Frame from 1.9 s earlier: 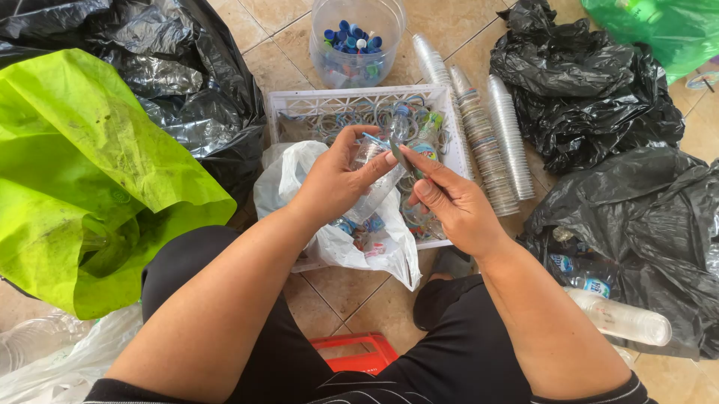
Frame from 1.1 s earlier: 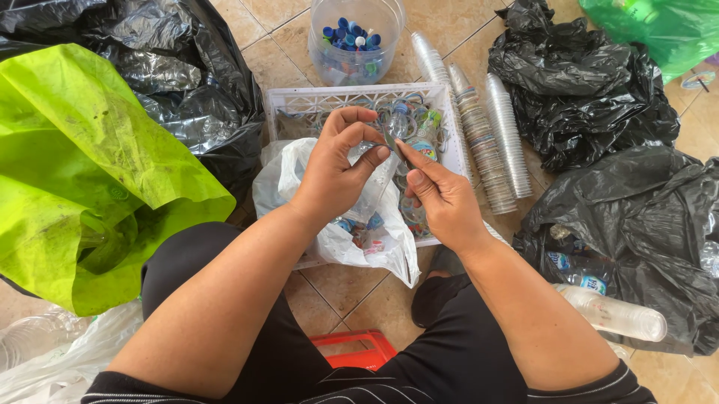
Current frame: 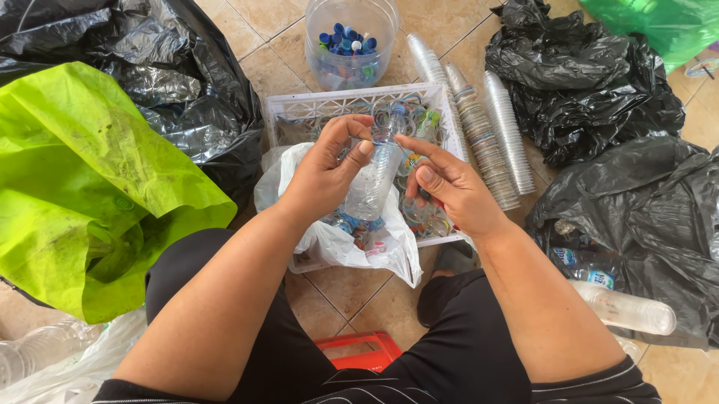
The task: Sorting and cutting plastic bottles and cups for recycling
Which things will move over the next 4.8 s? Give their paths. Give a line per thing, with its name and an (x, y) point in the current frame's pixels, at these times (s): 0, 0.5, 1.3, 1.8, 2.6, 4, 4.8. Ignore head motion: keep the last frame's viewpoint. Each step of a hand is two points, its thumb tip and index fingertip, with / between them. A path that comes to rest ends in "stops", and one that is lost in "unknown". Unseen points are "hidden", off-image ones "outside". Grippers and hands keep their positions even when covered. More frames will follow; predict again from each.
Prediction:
clear plastic cup with blue rim: (372, 180) (369, 191) (377, 172) (365, 189) (372, 172) (376, 185) (375, 197)
red utility knife: (431, 191) (420, 176) (436, 198) (424, 179) (440, 182) (437, 188) (421, 175)
left hand: (368, 139)/(368, 141) (375, 145)/(374, 144) (373, 150)/(371, 152) (370, 148)/(367, 150) (374, 145)/(371, 150) (375, 148)/(369, 156) (376, 154)/(372, 161)
right hand: (418, 168)/(402, 137) (409, 173)/(396, 149) (432, 151)/(417, 131) (433, 156)/(418, 136) (435, 142)/(420, 124) (426, 156)/(414, 135) (411, 173)/(399, 151)

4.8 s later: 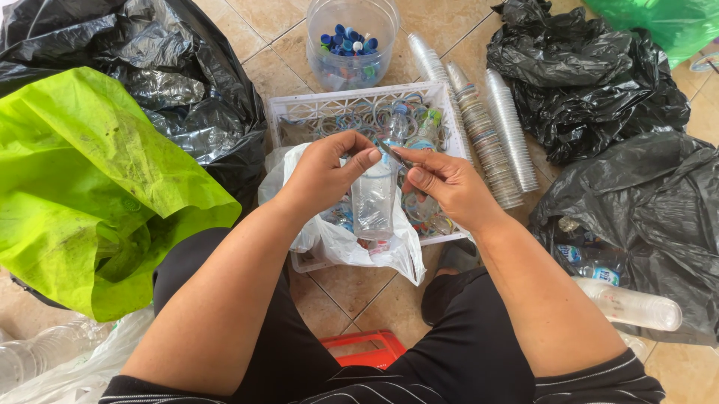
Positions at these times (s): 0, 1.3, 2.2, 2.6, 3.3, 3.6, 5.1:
clear plastic cup with blue rim: (374, 195) (369, 185) (371, 187) (376, 193) (378, 180) (340, 129) (368, 139)
red utility knife: (420, 173) (410, 173) (431, 194) (411, 173) (443, 181) (424, 203) (438, 183)
left hand: (374, 153)/(371, 160) (383, 155)/(373, 157) (370, 145)/(368, 154) (375, 152)/(372, 154) (363, 139)/(367, 147) (322, 105)/(319, 104) (375, 146)/(367, 152)
right hand: (410, 171)/(397, 149) (404, 164)/(395, 146) (418, 170)/(401, 145) (404, 169)/(395, 148) (438, 142)/(425, 124) (406, 168)/(392, 156) (440, 151)/(416, 135)

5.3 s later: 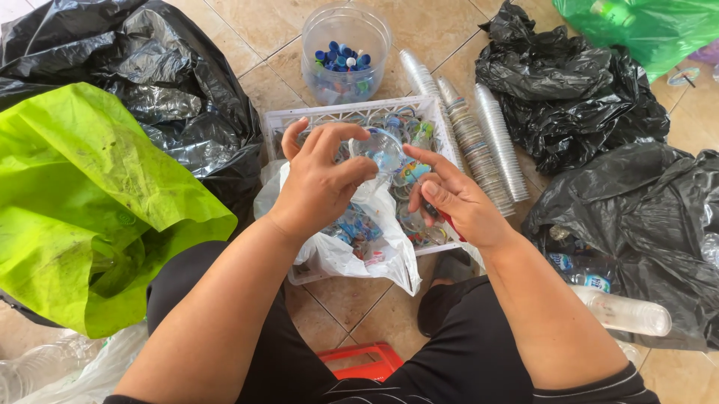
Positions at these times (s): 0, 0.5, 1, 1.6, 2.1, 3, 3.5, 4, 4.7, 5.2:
clear plastic cup with blue rim: (373, 157) (381, 160) (359, 165) (358, 172) (357, 176) (358, 175) (358, 175) (359, 176) (358, 184) (359, 186)
red utility knife: (438, 210) (427, 211) (403, 190) (402, 193) (402, 192) (410, 188) (404, 189) (408, 188) stops
left hand: (377, 168)/(369, 174) (397, 191)/(383, 179) (379, 189)/(362, 130) (375, 187)/(367, 133) (376, 190)/(365, 135) (375, 199)/(366, 142) (374, 197)/(365, 145) (378, 203)/(366, 146) (376, 220)/(371, 159) (380, 224)/(374, 161)
right hand: (426, 184)/(409, 149) (413, 181)/(400, 163) (401, 193)/(389, 165) (393, 199)/(388, 165) (394, 196)/(389, 165) (395, 196)/(388, 166) (390, 195)/(385, 168) (395, 195)/(388, 167) (401, 201)/(391, 169) (402, 200)/(392, 171)

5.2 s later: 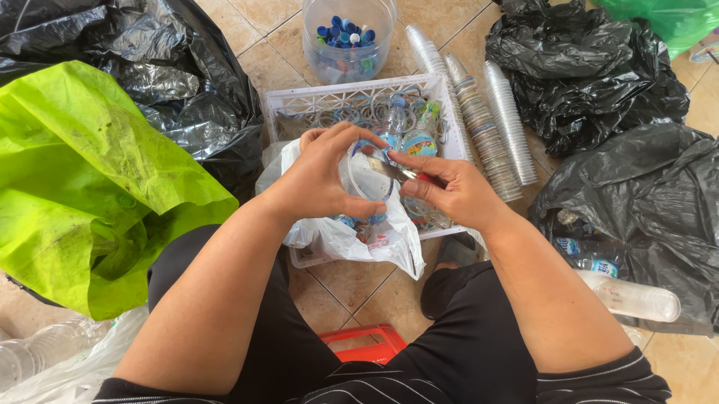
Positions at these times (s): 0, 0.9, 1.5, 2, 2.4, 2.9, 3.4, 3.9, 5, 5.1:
clear plastic cup with blue rim: (364, 173) (369, 146) (364, 153) (352, 145) (358, 155) (363, 166) (363, 180) (361, 183) (366, 157) (366, 157)
red utility knife: (418, 176) (418, 177) (438, 186) (417, 189) (409, 189) stops
left hand: (385, 212)/(380, 146) (400, 179)/(366, 101) (383, 184)/(367, 124) (366, 177)/(351, 110) (373, 188)/(364, 120) (377, 197)/(366, 139) (373, 210)/(370, 157) (372, 207)/(375, 162) (385, 186)/(370, 124) (385, 184)/(369, 124)
right hand: (408, 188)/(398, 157) (401, 171)/(394, 149) (425, 154)/(417, 132) (406, 186)/(391, 167) (400, 190)/(391, 161) (400, 191)/(395, 160) (398, 193)/(390, 165) (398, 194)/(389, 171) (404, 180)/(395, 163) (406, 179)/(396, 161)

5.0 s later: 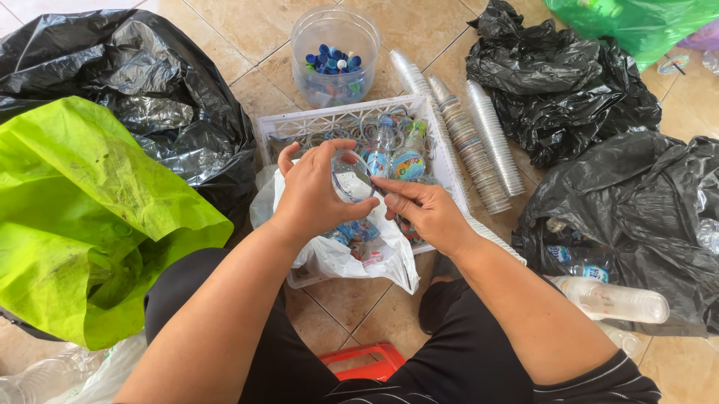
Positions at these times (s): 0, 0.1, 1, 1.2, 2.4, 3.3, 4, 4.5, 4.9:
clear plastic cup with blue rim: (351, 176) (351, 176) (350, 179) (355, 186) (335, 158) (355, 166) (390, 144) (468, 128) (634, 234)
red utility knife: (393, 200) (395, 200) (400, 193) (405, 189) (393, 205) (400, 227) (405, 217) (453, 227) (608, 308)
left hand: (370, 202)/(352, 145) (370, 201)/(351, 145) (366, 200)/(353, 160) (372, 209)/(361, 169) (366, 175)/(330, 127) (375, 175)/(344, 125) (394, 157)/(376, 97) (385, 146)/(388, 98) (386, 146)/(391, 106)
right hand: (388, 196)/(379, 180) (390, 195)/(380, 178) (389, 188)/(382, 170) (396, 177)/(389, 159) (380, 210)/(370, 205) (386, 177)/(380, 192) (422, 161)/(403, 170) (495, 171)/(471, 169) (661, 275)/(630, 267)

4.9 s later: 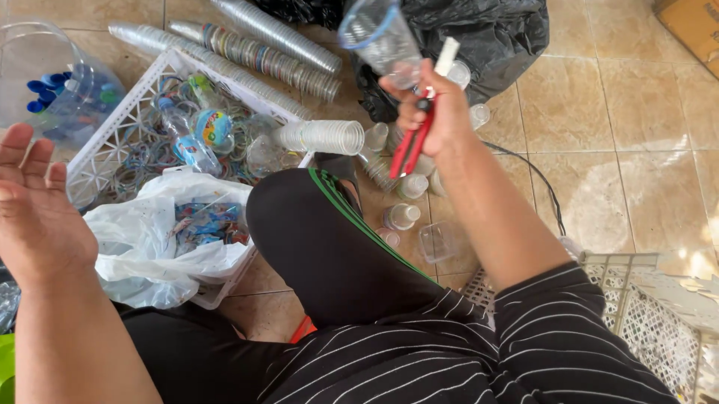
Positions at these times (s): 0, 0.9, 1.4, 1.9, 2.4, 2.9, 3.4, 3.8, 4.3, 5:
clear plastic cup with blue rim: (384, 40) (442, 174) (398, 152) (374, 137) (358, 113) (349, 100) (373, 128) (393, 141) (377, 141) (382, 139)
red utility knife: (420, 121) (467, 215) (423, 191) (395, 181) (381, 167) (371, 160) (407, 152) (432, 160) (403, 160) (378, 173)
left hand: (5, 196)/(16, 135) (44, 203)/(52, 155) (82, 193)/(63, 161) (130, 193)/(109, 161) (255, 177)/(221, 140) (367, 119)/(329, 70) (366, 153)/(371, 92) (334, 145)/(327, 92) (314, 127)/(321, 110) (344, 113)/(326, 77)
right hand: (430, 58)/(407, 71) (469, 183)/(459, 186) (426, 155)/(424, 166) (398, 140)/(386, 151) (383, 115)/(377, 136) (366, 109)/(368, 129) (389, 119)/(388, 122) (415, 138)/(417, 136) (388, 137)/(391, 136) (353, 149)/(373, 136)

